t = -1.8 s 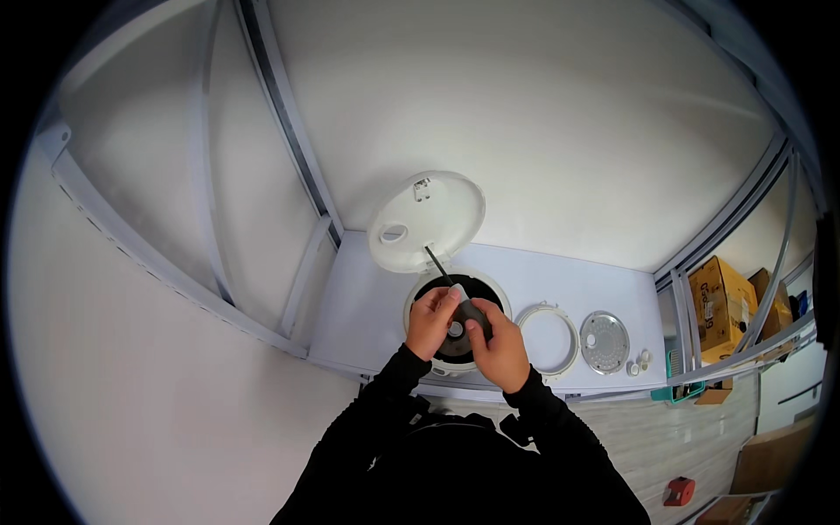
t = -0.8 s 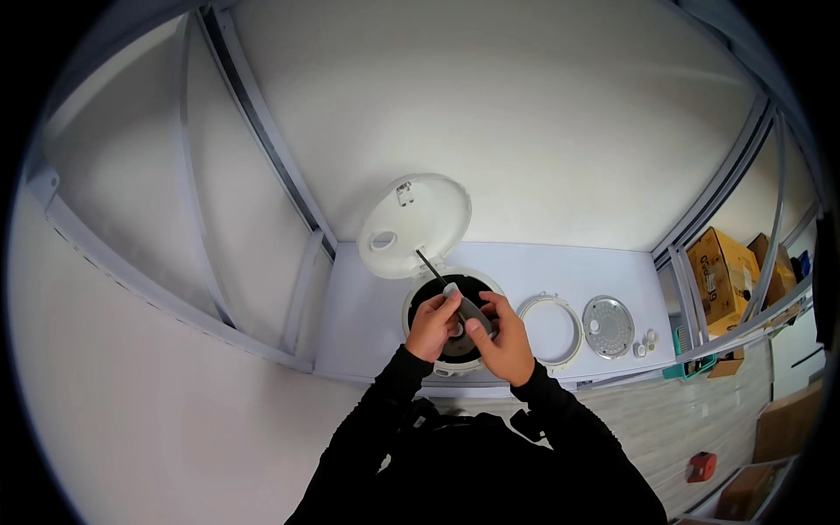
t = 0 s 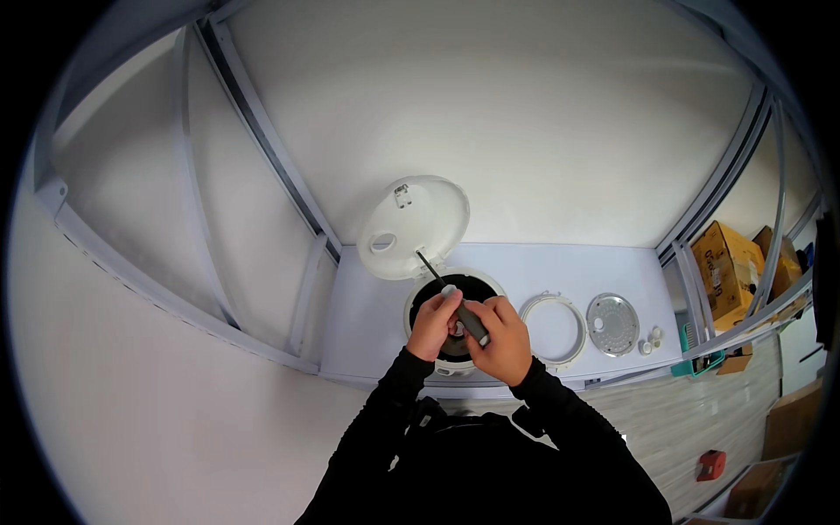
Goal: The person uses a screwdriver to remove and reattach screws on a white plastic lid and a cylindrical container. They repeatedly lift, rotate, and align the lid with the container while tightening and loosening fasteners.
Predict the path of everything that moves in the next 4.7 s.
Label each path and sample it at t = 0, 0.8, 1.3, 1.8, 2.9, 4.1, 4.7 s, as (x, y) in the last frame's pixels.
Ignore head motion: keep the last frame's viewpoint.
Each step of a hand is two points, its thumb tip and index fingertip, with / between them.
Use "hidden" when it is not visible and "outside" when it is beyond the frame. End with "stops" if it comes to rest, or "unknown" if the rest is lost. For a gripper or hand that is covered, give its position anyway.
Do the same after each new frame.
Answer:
gray-handled screwdriver: (454, 298) (459, 296) (460, 295) (468, 295) (497, 302) (474, 256) (471, 258)
left hand: (452, 292)/(460, 306) (454, 289)/(461, 303) (450, 283)/(463, 296) (415, 269)/(438, 276) (434, 266)/(446, 270) (460, 241)/(479, 257) (459, 245)/(477, 259)
right hand: (466, 327)/(473, 299) (470, 331)/(481, 299) (474, 331)/(475, 299) (487, 332)/(486, 305) (526, 332)/(527, 296) (485, 294)/(496, 258) (480, 292)/(492, 258)

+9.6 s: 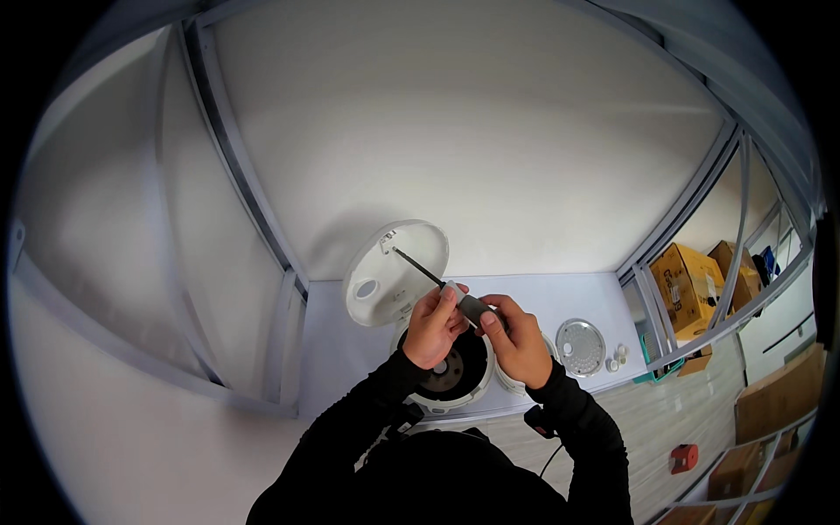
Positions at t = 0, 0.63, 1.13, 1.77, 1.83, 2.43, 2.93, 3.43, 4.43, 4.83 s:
gray-handled screwdriver: (454, 293) (454, 294) (459, 296) (484, 313) (489, 309) (452, 299) (449, 299) (443, 299) stops
left hand: (447, 286)/(465, 291) (445, 286)/(463, 286) (399, 264)/(418, 261) (400, 272)/(409, 275) (399, 278)/(408, 280) (423, 288)/(438, 292) (432, 293)/(434, 303) (432, 292)/(438, 303) (439, 306)/(455, 305) (440, 303)/(450, 307)
right hand: (477, 326)/(483, 306) (473, 331)/(479, 301) (479, 330)/(483, 300) (506, 343)/(509, 315) (510, 341)/(513, 313) (474, 332)/(479, 304) (470, 330)/(477, 306) (465, 340)/(463, 309) (463, 346)/(474, 316) (461, 343)/(474, 310)

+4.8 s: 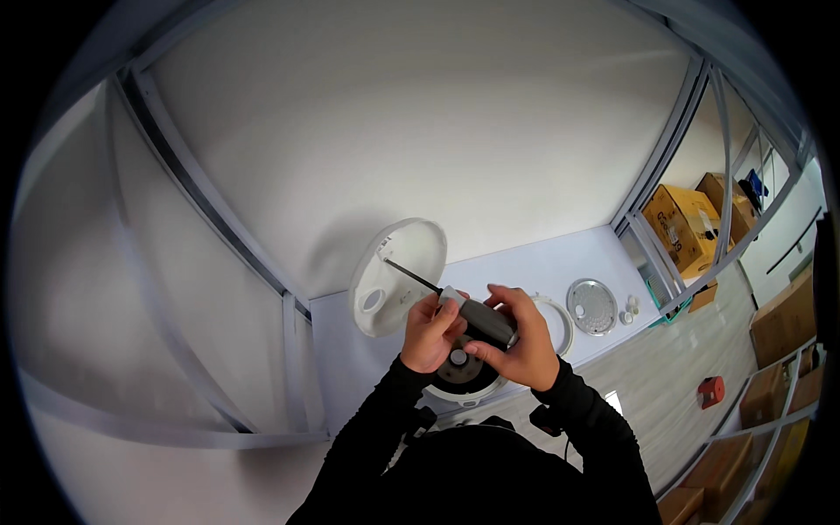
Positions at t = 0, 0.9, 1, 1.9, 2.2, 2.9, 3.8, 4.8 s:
gray-handled screwdriver: (453, 299) (453, 297) (453, 296) (456, 299) (460, 297) (495, 319) (612, 281) (643, 290)
left hand: (449, 298)/(460, 299) (449, 303)/(458, 297) (450, 301)/(458, 295) (454, 303)/(464, 288) (443, 298)/(460, 288) (405, 281)/(424, 289) (551, 343)/(549, 349) (533, 331)/(537, 330)
right hand: (480, 335)/(486, 299) (482, 331)/(491, 302) (481, 332)/(491, 302) (482, 337)/(486, 305) (486, 331)/(486, 308) (521, 344)/(524, 325) (625, 303)/(632, 288) (658, 304)/(659, 292)

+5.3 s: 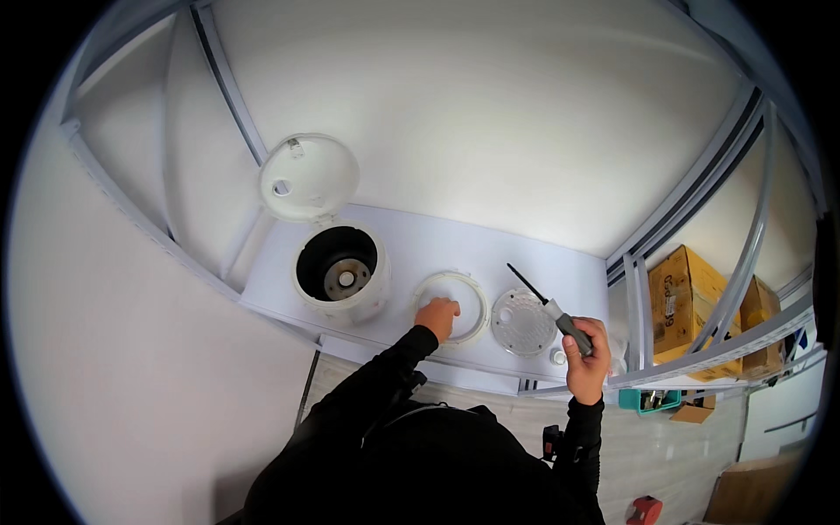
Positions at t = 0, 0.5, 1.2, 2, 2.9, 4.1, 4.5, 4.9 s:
gray-handled screwdriver: (553, 310) (542, 280) (399, 262) (399, 283) (388, 281) (391, 283) (397, 274) (398, 265)
white hinged cooker lid: (308, 177) (308, 177) (308, 177) (324, 236) (340, 259) (338, 259) (335, 256) (330, 247)
white cylindrical rice cooker body: (343, 270) (343, 270) (343, 270) (343, 270) (343, 270) (343, 270) (343, 270) (328, 284)
white plastic lid handle: hidden hidden hidden (332, 225) (336, 252) (282, 208) (265, 245) (271, 281)
left hand: (449, 316)/(455, 315) (439, 301)/(440, 294) (288, 215)/(270, 179) (300, 268)/(308, 236) (347, 253)/(333, 231) (286, 221)/(269, 189) (265, 261)/(263, 246) (276, 293)/(276, 291)
right hand: (566, 337)/(576, 324) (524, 309)/(518, 295) (368, 269)/(372, 238) (366, 266)/(389, 242) (363, 293)/(373, 264) (366, 296)/(374, 266) (365, 284)/(374, 259) (366, 267)/(377, 251)

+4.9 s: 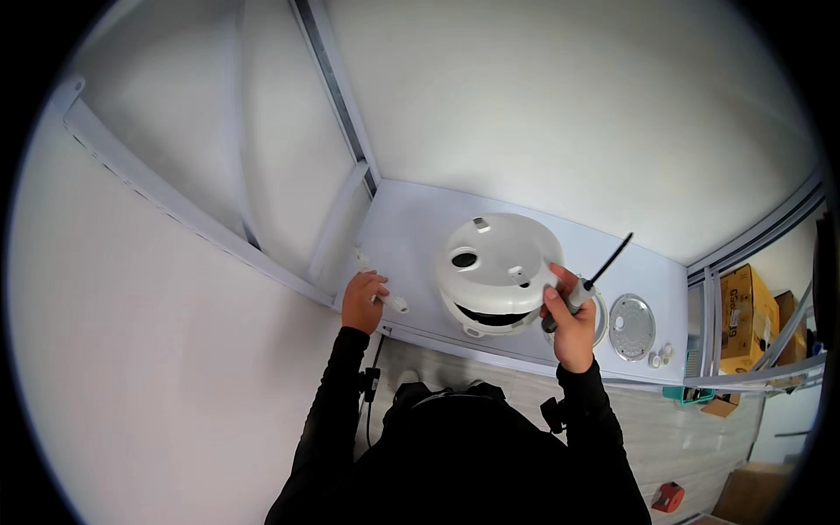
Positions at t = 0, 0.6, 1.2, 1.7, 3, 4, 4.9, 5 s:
gray-handled screwdriver: (581, 290) (509, 327) (457, 316) (454, 304) (487, 335) (555, 273) (537, 338) (536, 340)
white cylindrical rice cooker body: (493, 304) (466, 301) (474, 301) (475, 298) (497, 305) (488, 280) (487, 270) (487, 270)
white plastic lid handle: (378, 282) (402, 284) (394, 283) (396, 269) (376, 266) stops
left hand: (379, 294)/(382, 293) (397, 302)/(403, 299) (399, 311)/(398, 292) (405, 310)/(402, 283) (425, 274)/(418, 250) (458, 292)/(430, 256) (475, 319)/(470, 310) (476, 322)/(471, 313)
right hand: (547, 290)/(549, 268) (475, 311)/(495, 290) (438, 306)/(451, 286) (439, 304)/(451, 284) (468, 345)/(471, 323) (537, 280)/(542, 277) (525, 360)/(541, 324) (524, 364)/(540, 328)

